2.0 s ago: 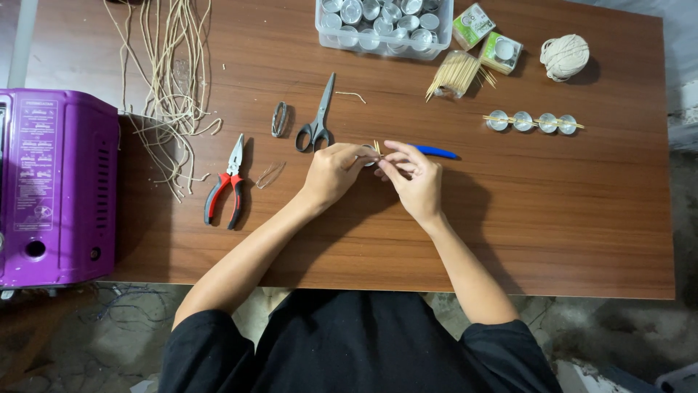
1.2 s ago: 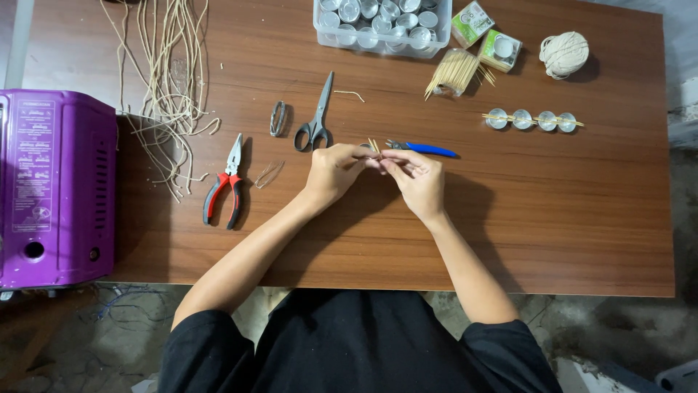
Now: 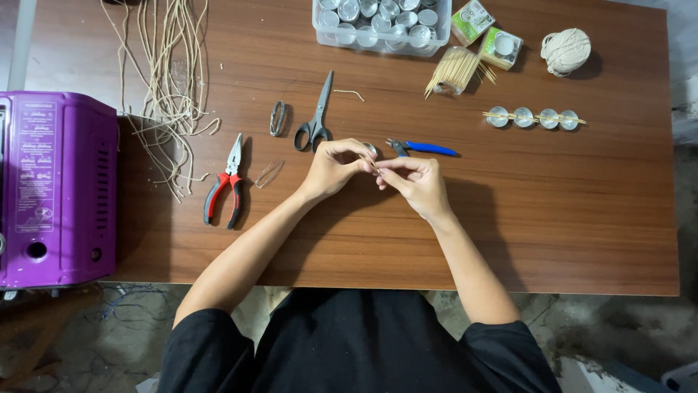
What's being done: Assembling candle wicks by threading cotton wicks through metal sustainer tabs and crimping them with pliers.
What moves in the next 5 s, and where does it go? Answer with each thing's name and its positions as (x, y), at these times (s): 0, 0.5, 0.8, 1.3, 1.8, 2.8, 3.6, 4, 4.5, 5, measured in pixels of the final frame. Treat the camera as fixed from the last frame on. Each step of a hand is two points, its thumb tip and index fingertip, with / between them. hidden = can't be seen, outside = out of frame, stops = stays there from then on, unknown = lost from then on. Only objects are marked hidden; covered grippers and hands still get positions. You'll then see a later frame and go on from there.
left hand: (379, 169)/(376, 161) (380, 168)/(376, 163) (383, 169)/(379, 162) (384, 166)/(378, 162) (384, 164)/(379, 162) (381, 173)/(372, 169) (384, 182)/(377, 178) (386, 175)/(382, 171) (386, 166)/(383, 161) (383, 166)/(378, 164)

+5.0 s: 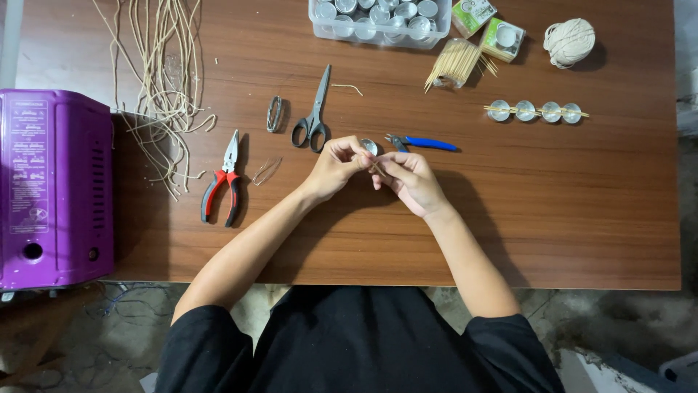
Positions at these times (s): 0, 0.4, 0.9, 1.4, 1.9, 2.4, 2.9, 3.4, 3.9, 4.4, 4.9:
pair of toothpicks clamping a wick: (376, 167) (374, 161) (375, 148) (369, 148) (367, 147) (368, 148) (368, 149) (365, 149) (367, 149) (455, 116) (479, 109)
small aluminum tealight cup: (368, 148) (368, 148) (368, 148) (368, 148) (368, 148) (368, 148) (368, 148) (368, 148) (367, 150) (456, 119) (480, 111)
left hand: (381, 162)/(376, 160) (377, 155)/(374, 151) (369, 149)/(366, 141) (358, 148)/(358, 142) (355, 149)/(354, 143) (355, 150)/(352, 144) (355, 151)/(352, 146) (346, 137)/(344, 137) (342, 136)/(339, 136) (346, 136)/(341, 135) (349, 133)/(343, 134)
right hand: (382, 161)/(373, 164) (386, 162)/(378, 149) (384, 149)/(383, 149) (380, 149)/(378, 148) (380, 148)/(376, 145) (382, 150)/(378, 146) (382, 154)/(379, 148) (372, 177)/(374, 139) (369, 164)/(369, 140) (455, 134)/(463, 109) (476, 126)/(481, 102)

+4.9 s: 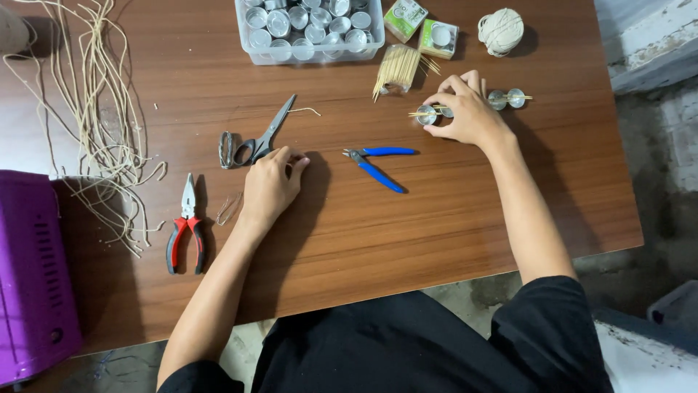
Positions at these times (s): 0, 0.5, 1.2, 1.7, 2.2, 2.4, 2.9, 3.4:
right hand: (426, 129)/(426, 106) (427, 130)/(426, 106) (428, 128)/(427, 106) (455, 138)/(465, 130) (490, 137)/(516, 119) (488, 138)/(509, 117) (460, 141)/(473, 128) (433, 151)/(437, 132)

